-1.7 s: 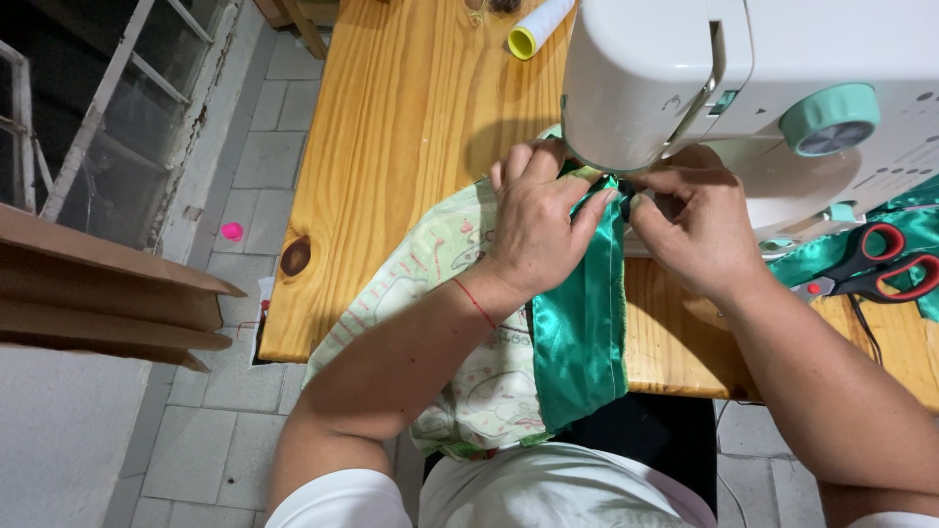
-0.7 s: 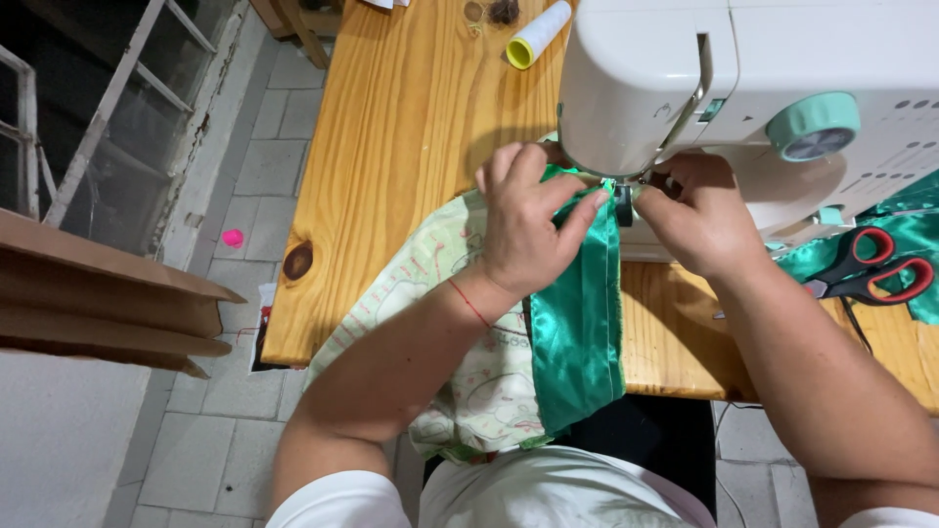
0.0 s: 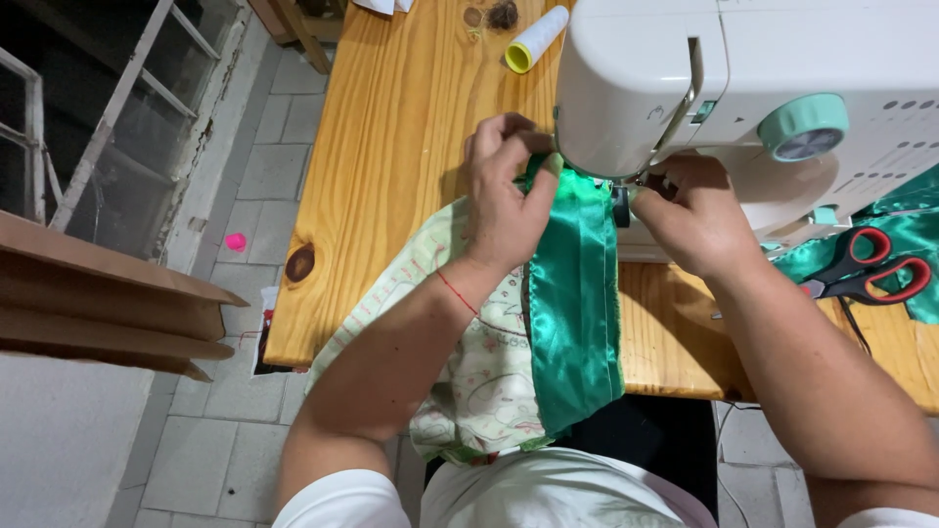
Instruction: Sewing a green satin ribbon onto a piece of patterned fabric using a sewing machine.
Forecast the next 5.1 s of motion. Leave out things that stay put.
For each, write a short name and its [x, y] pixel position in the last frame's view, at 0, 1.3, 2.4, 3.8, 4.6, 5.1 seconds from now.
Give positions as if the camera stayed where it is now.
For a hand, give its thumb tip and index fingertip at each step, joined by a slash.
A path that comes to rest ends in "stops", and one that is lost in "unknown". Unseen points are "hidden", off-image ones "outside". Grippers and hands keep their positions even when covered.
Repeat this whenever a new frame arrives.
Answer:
left hand: [554, 161]/[549, 155] [588, 158]/[568, 164] [568, 153]/[561, 151] [599, 160]/[561, 169] [577, 164]/[568, 161] [594, 153]/[580, 160]
right hand: [647, 187]/[652, 204] [639, 187]/[640, 195] [640, 178]/[648, 200] [633, 178]/[633, 191] stops

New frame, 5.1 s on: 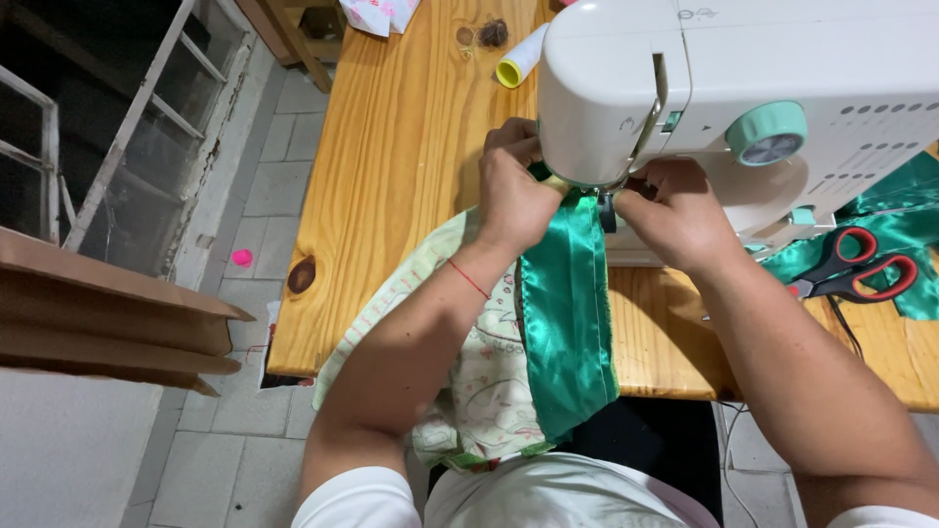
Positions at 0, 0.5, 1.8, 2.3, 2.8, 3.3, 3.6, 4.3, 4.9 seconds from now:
left hand: [578, 162]/[565, 169] [586, 160]/[570, 175] [571, 173]/[546, 181] [583, 167]/[550, 182] [584, 173]/[560, 174] [576, 175]/[554, 172] [579, 173]/[544, 181] stops

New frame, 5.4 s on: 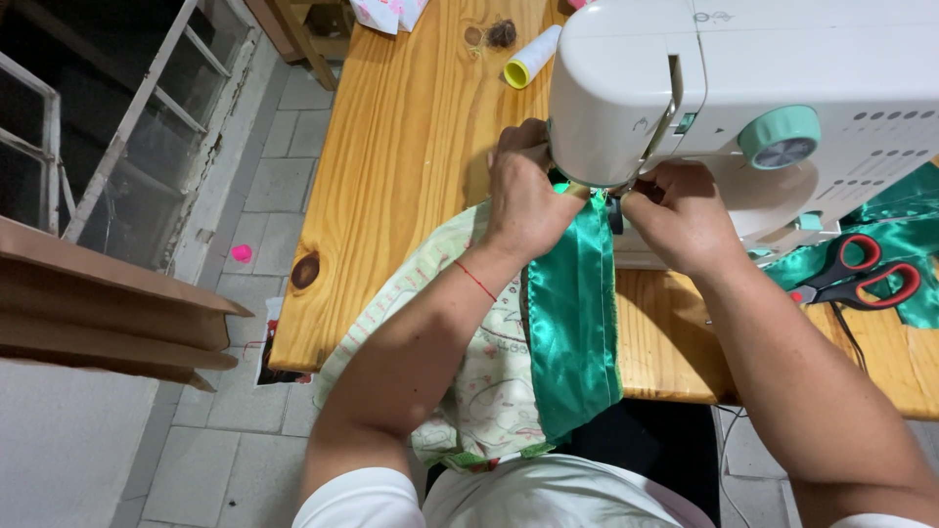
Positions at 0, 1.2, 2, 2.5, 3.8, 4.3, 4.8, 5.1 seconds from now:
pale green patterned fabric: [484, 358] [470, 335] stops
left hand: [587, 174]/[561, 176] [468, 127]/[470, 132] [439, 133]/[443, 142] [471, 149]/[480, 143] [566, 279]/[594, 200] [566, 275]/[595, 198] [554, 277]/[594, 202] [554, 276]/[584, 204]
right hand: [639, 195]/[637, 214] [640, 197]/[663, 213] [642, 199]/[646, 209] [616, 248]/[595, 226] [616, 248]/[591, 230] [617, 243]/[592, 225] [617, 248]/[591, 227] [612, 254]/[592, 240]

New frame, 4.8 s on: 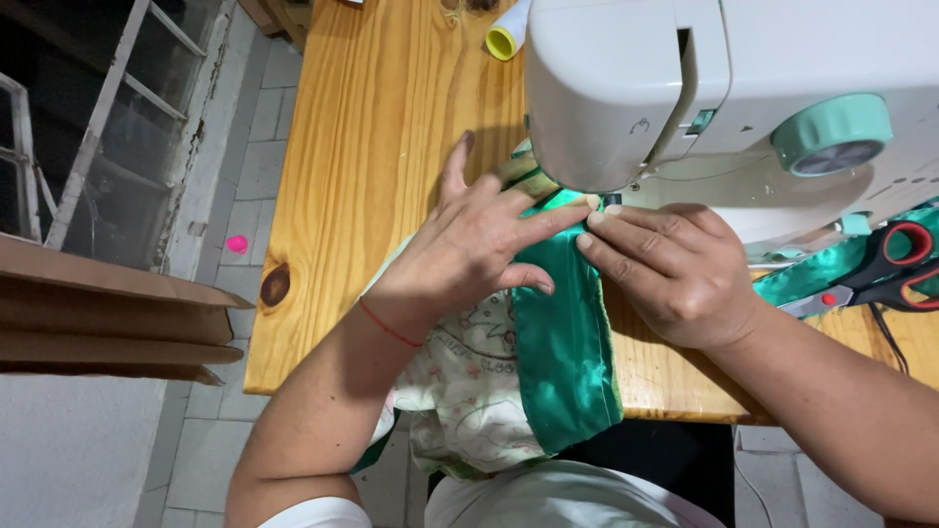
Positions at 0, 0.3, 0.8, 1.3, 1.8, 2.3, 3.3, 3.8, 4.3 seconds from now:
green satin ribbon: [563, 308] [561, 311] [559, 317] [560, 316] [561, 317] [563, 314] [560, 306] [555, 301] [540, 296]
pale green patterned fabric: [462, 352] [461, 358] [460, 362] [462, 360] [462, 359] [463, 355] [459, 345] [449, 341] [408, 309]
left hand: [545, 287]/[588, 205] [545, 287]/[575, 207] [570, 296]/[595, 222] [552, 295]/[596, 222] [550, 299]/[593, 225] [550, 301]/[594, 217] [547, 296]/[589, 205] [416, 305]/[404, 291] [375, 104]/[385, 91]
right hand: [614, 264]/[583, 239] [608, 273]/[584, 257] [608, 273]/[597, 267] [598, 272]/[595, 270] [604, 272]/[590, 262] [604, 266]/[593, 260] [605, 252]/[598, 250] [594, 285]/[584, 270] [600, 289]/[583, 274]

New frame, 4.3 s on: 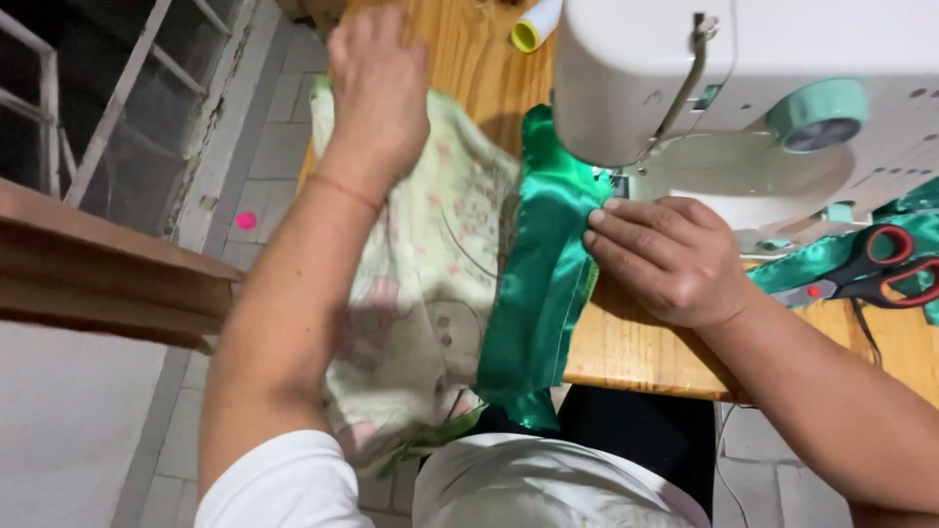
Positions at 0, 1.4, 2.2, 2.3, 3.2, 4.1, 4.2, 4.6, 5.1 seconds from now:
pale green patterned fabric: [418, 279] [392, 238] stops
left hand: [405, 79]/[415, 68] [567, 267]/[606, 190] [567, 274]/[610, 189] [569, 272]/[609, 189] [569, 273]/[596, 203] [563, 273]/[605, 192] [562, 273]/[604, 193] [561, 266]/[604, 188] [560, 259]/[603, 181]
right hand: [603, 255]/[588, 244] [600, 256]/[585, 248] [603, 257]/[588, 245] [603, 257]/[588, 244] [597, 270]/[594, 267] [602, 264]/[593, 255] [605, 264]/[592, 255] [604, 260]/[594, 251] [609, 260]/[595, 248]

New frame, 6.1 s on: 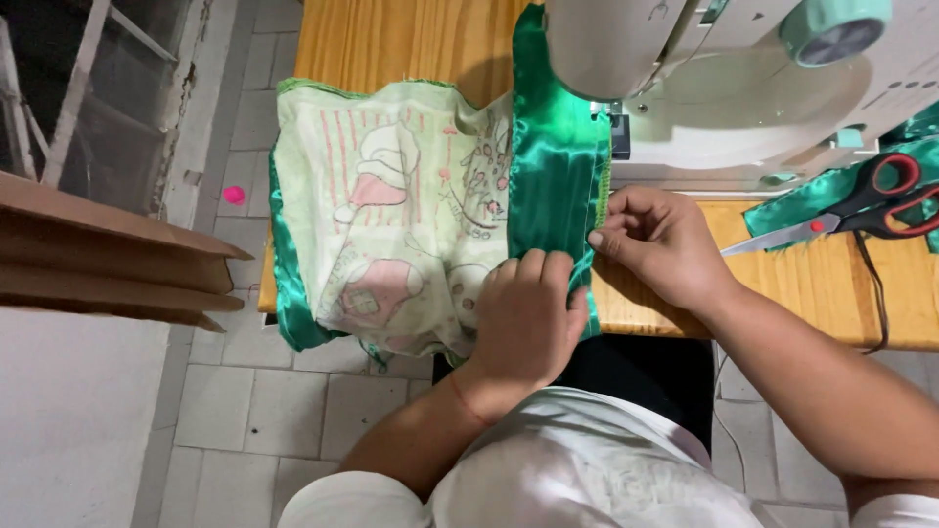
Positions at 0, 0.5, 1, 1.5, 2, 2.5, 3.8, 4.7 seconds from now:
green satin ribbon: [556, 191] [554, 196] [558, 196] [558, 197] [566, 214] [565, 197] stops
pale green patterned fabric: [411, 223] [410, 227] [411, 226] [411, 226] [391, 195] [385, 188] [376, 200] [387, 205]
left hand: [584, 298]/[564, 273] [554, 276]/[558, 270] [579, 289]/[590, 259] [580, 297]/[593, 262] [564, 214]/[602, 127] [553, 226]/[607, 130] [556, 223]/[600, 121] [581, 185]/[573, 157]
right hand: [596, 237]/[596, 223] [588, 246]/[593, 226] [582, 257]/[581, 229] [592, 228]/[598, 245] [567, 228]/[564, 243] [585, 268]/[594, 286] [591, 262]/[611, 278] [586, 261]/[602, 281]

